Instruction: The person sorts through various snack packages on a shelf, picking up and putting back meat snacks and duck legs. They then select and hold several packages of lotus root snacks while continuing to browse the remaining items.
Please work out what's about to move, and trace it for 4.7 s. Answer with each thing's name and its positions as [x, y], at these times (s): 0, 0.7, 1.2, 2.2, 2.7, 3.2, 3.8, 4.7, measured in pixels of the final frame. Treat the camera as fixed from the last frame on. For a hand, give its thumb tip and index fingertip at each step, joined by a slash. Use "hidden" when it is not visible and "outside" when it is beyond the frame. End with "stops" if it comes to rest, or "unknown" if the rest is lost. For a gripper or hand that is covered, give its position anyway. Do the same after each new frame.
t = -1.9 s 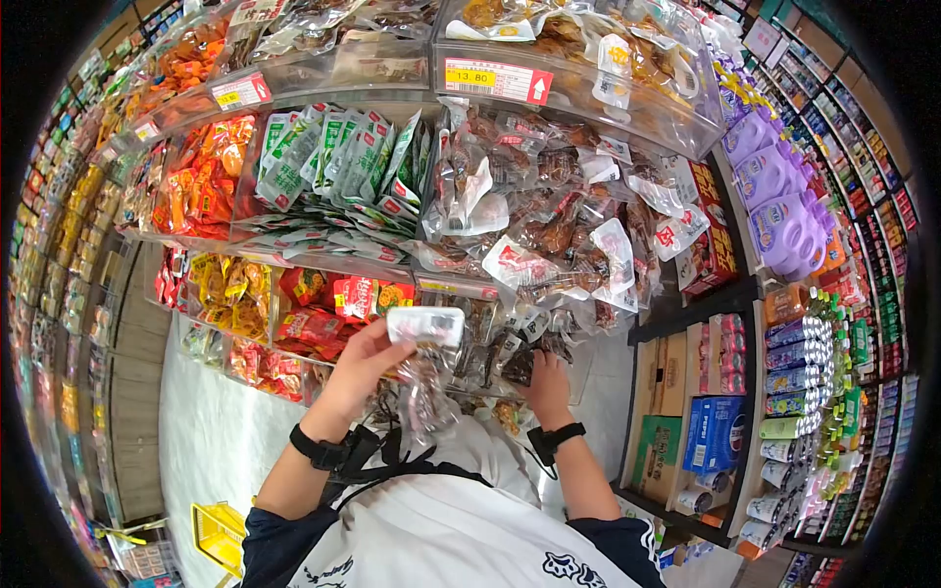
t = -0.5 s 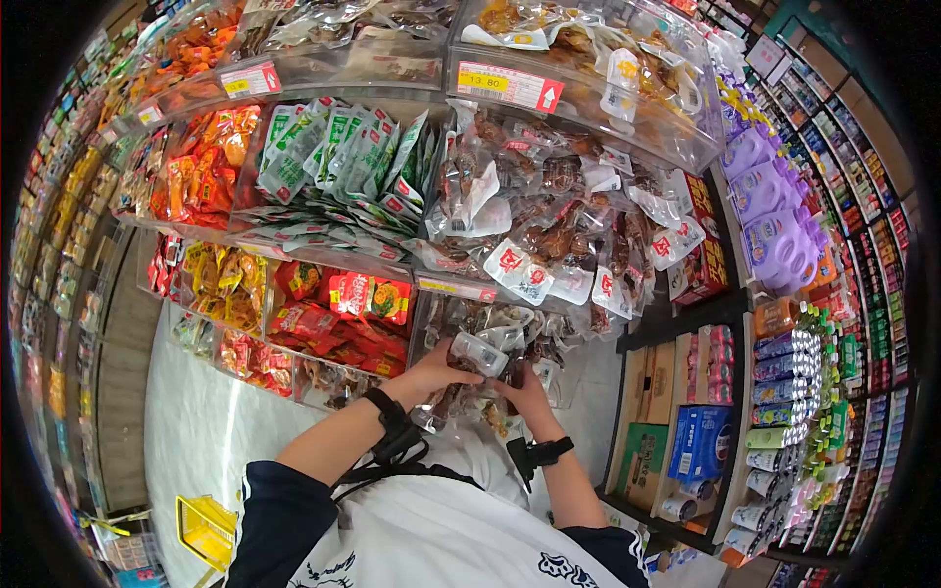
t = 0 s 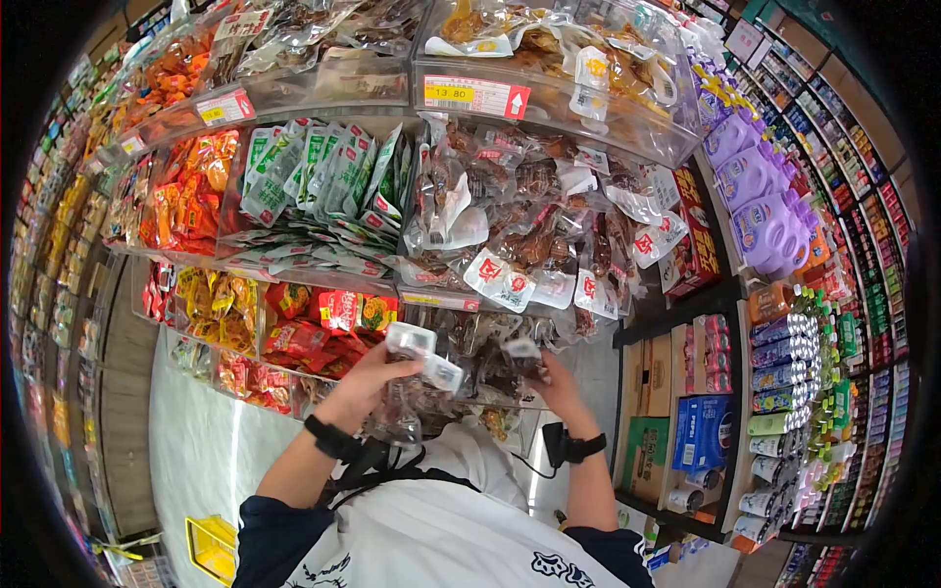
clear dark meat snack packs with white labels: [412, 382] [370, 388] [396, 405] [319, 364] [318, 363] [290, 375] [295, 370] [276, 363]
duck leg pack with red and white label: [600, 276] [600, 276] [600, 276] [600, 358] [755, 313] [590, 269] [594, 231] [548, 186]
left hand: [420, 367]/[422, 348] [373, 367]/[368, 342] [392, 385]/[393, 357] [319, 347]/[323, 324] [320, 344]/[325, 321] [287, 354]/[290, 331] [287, 349]/[289, 328] [265, 340]/[267, 321]
right hand: [525, 382]/[532, 350] [504, 383]/[505, 357] [441, 426]/[432, 390] [637, 340]/[644, 308] [754, 395]/[751, 367] [606, 330]/[596, 325] [626, 271]/[618, 257] [548, 206]/[568, 171]

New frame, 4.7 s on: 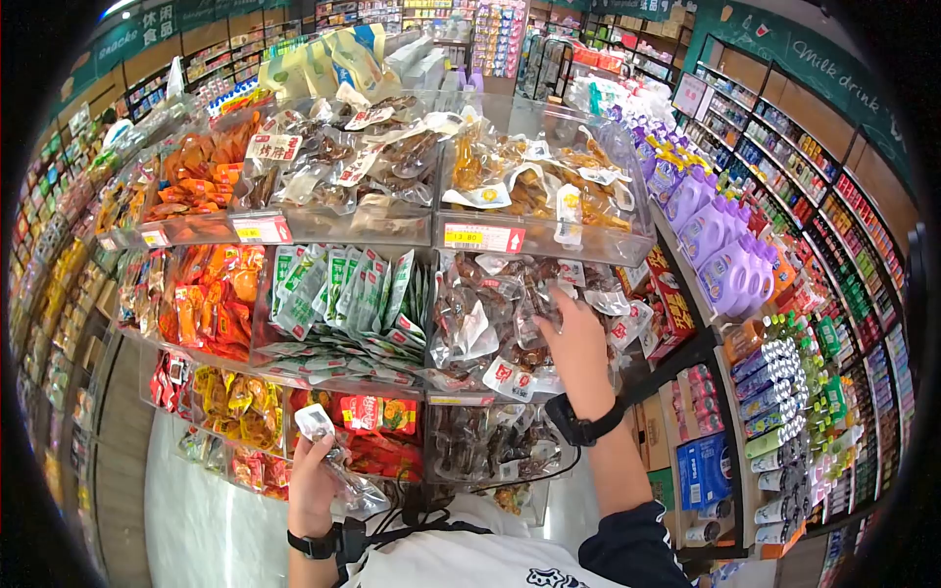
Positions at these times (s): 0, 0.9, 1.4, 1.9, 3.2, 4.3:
clear dark meat snack packs with white labels: [335, 459] [531, 450] [526, 443] [520, 454] [521, 455] hidden
left hand: [327, 439]/[322, 424] [415, 458]/[422, 443] [362, 492]/[366, 482] [365, 528]/[368, 519] [429, 542]/[428, 532] [470, 536]/[465, 520]
right hand: [544, 319]/[556, 291] [562, 458]/[560, 452] [548, 429]/[548, 431] [539, 438]/[541, 440] [497, 561]/[497, 555] [500, 517]/[505, 507]

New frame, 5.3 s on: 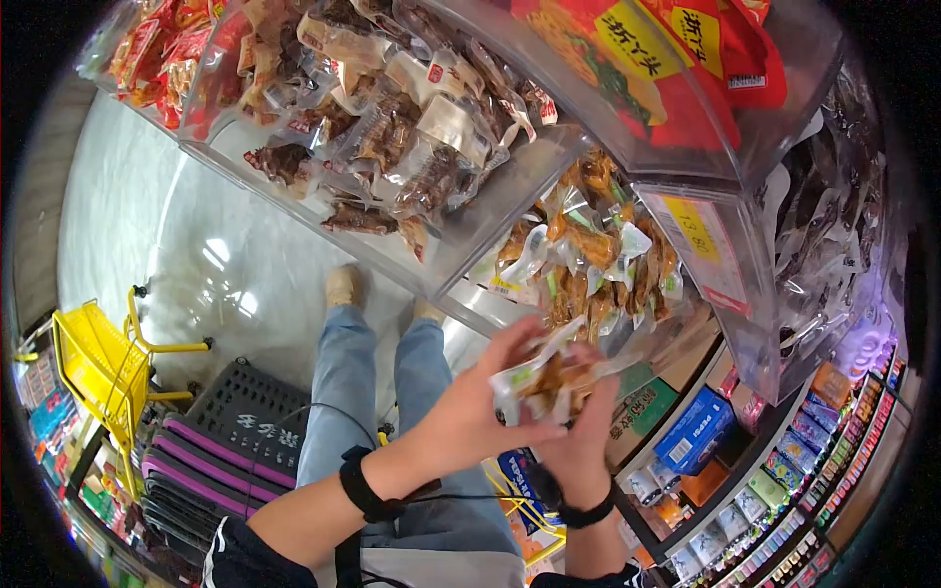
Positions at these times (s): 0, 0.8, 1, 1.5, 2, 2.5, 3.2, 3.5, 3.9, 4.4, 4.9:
orange drumstick packs with green and white labels: [547, 382] [400, 450] [408, 460] [408, 449] [412, 443] [396, 427] [358, 374] [323, 378] [317, 388] [372, 370] [387, 374]
red and yellow 13.80 price tag: [503, 279] [503, 279] [503, 279] [512, 287] [522, 294] [523, 336] [514, 391] [488, 371] [477, 356] [493, 299] [455, 301]
left hand: [559, 417]/[542, 323] [396, 489]/[420, 426] [406, 495]/[428, 430] [407, 484]/[427, 419] [411, 477]/[429, 412] [396, 466]/[421, 398] [349, 393]/[379, 360] [314, 390]/[342, 360] [311, 400]/[333, 366] [368, 383]/[392, 355] [385, 386]/[402, 356]
right hand: [520, 410]/[570, 349] [513, 323]/[515, 280] [534, 316]/[504, 278] [513, 311]/[486, 266] [532, 305]/[519, 289] [522, 362]/[555, 295] [515, 399]/[517, 390] [494, 383]/[496, 378] [493, 358]/[489, 341] [502, 311]/[493, 289] [462, 311]/[463, 302]

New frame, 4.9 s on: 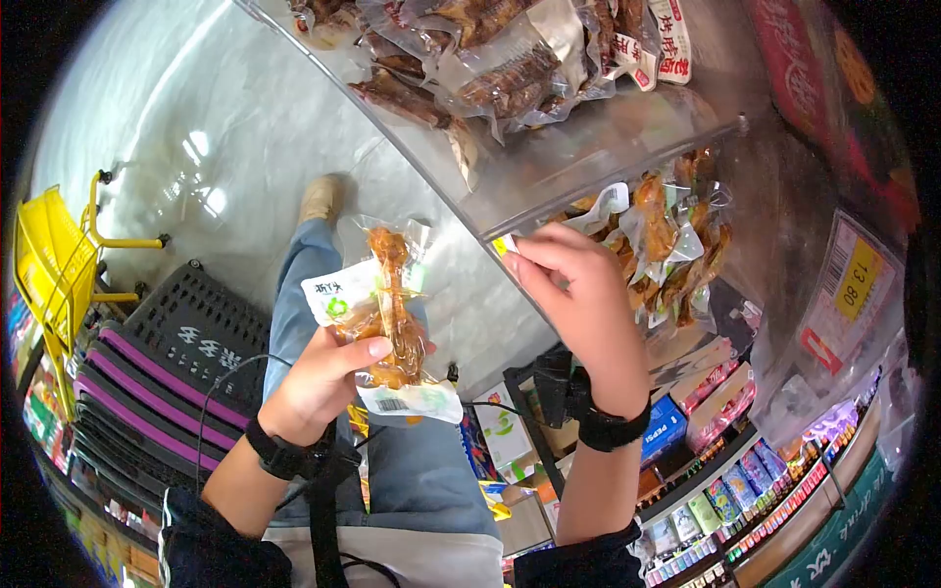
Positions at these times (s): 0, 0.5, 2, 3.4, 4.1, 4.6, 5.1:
orange drumstick packs with green and white labels: [385, 326] [383, 324] [631, 374] [596, 232] [632, 256] [613, 229] [601, 214]
red and yellow 13.80 price tag: [506, 247] [507, 244] [541, 255] hidden hidden hidden hidden
left hand: [384, 346]/[406, 302] [392, 345]/[411, 306] [563, 438]/[583, 373] [600, 331]/[626, 310] [580, 317]/[595, 260] [628, 321]/[669, 274] [620, 283]/[645, 256]
right hand: [511, 263]/[512, 251] [513, 253]/[513, 240] [604, 410]/[644, 379] [661, 248]/[691, 216] [697, 295]/[746, 252] [585, 328]/[643, 292] [634, 326]/[661, 295]

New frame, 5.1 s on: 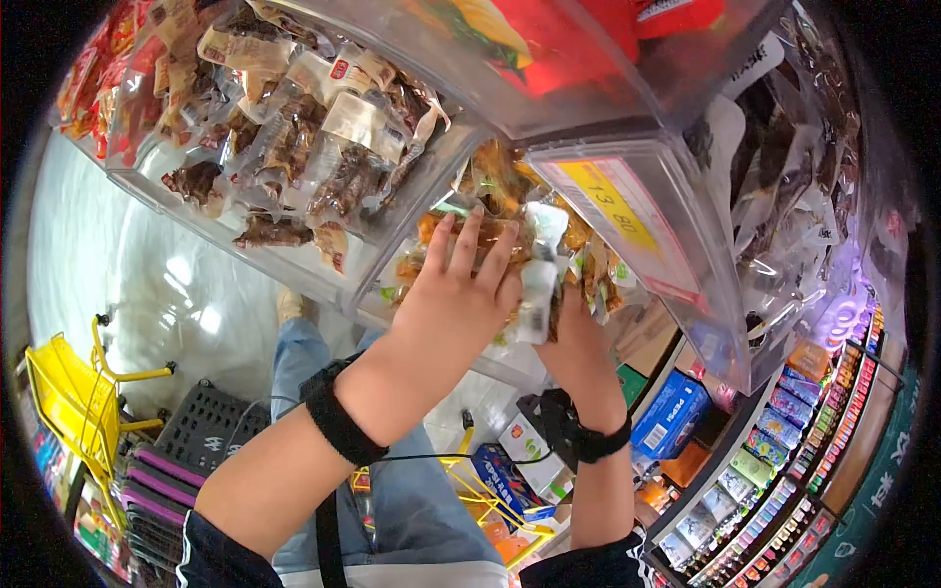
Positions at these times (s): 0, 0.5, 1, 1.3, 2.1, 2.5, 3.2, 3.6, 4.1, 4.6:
small orange drumstick pack: [566, 294] [566, 401] [548, 317] [570, 292] [553, 270] [553, 270] [553, 270] hidden hidden hidden
small orange drumstick pack: hidden hidden hidden hidden [625, 305] [574, 342] [562, 305] hidden hidden hidden
left hand: [481, 302]/[498, 270] [479, 273]/[486, 227] [473, 276]/[477, 240] [445, 280]/[467, 247] [452, 330]/[468, 326] [452, 327]/[463, 330] [451, 329]/[459, 324] [346, 440]/[366, 402] [170, 232]/[170, 174] [167, 98]/[159, 51]
right hand: [544, 329]/[565, 290] [580, 412]/[577, 361] [553, 340]/[549, 301] [576, 335]/[576, 290] [629, 318]/[635, 303] [615, 399]/[629, 367] [565, 328]/[588, 282] [508, 346]/[518, 295] [215, 158]/[276, 70] [241, 148]/[281, 52]

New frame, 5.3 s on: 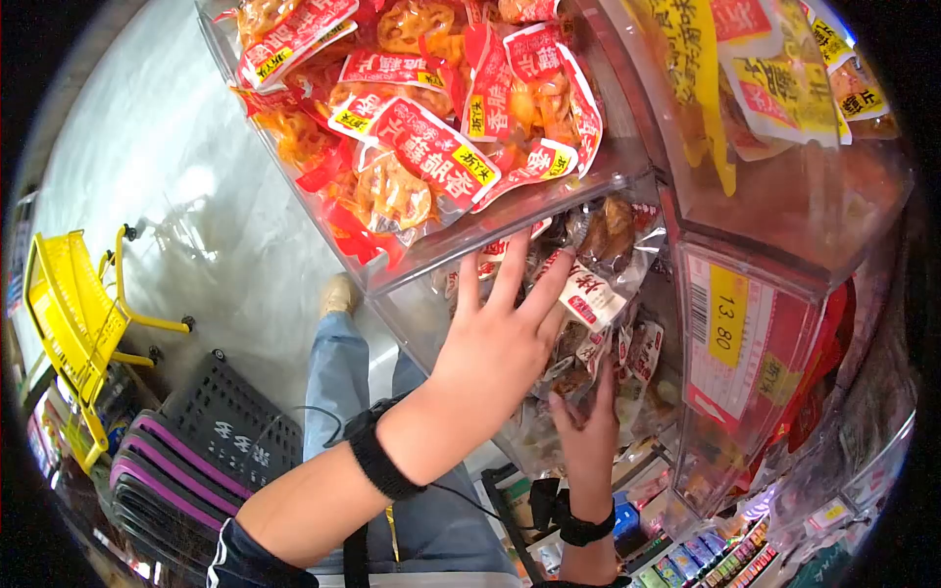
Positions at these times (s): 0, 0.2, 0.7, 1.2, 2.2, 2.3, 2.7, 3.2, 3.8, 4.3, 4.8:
brown meat pack with large beige label: [600, 265] [584, 271] [564, 329] [557, 251] stops
small brown meat pack with red lettering: [581, 370] [583, 379] [590, 389] [628, 420] [581, 394] [583, 396] [558, 409] stops
left hand: [529, 340]/[545, 295] [518, 370]/[542, 304] [515, 451]/[565, 372] [513, 404]/[538, 351] [527, 407]/[567, 366] [530, 440]/[566, 404] [489, 451]/[524, 422] [486, 446]/[526, 415] [488, 446]/[538, 412] [493, 440]/[534, 397] [493, 434]/[532, 397]
right hand: [564, 396]/[596, 365] [568, 403]/[599, 377] [575, 403]/[594, 379] [620, 445]/[614, 454] [510, 419]/[533, 395] [518, 428]/[539, 395] [632, 385]/[671, 362] [637, 373]/[645, 366] [593, 414]/[623, 383] [590, 441]/[627, 404] [621, 403]/[642, 369]

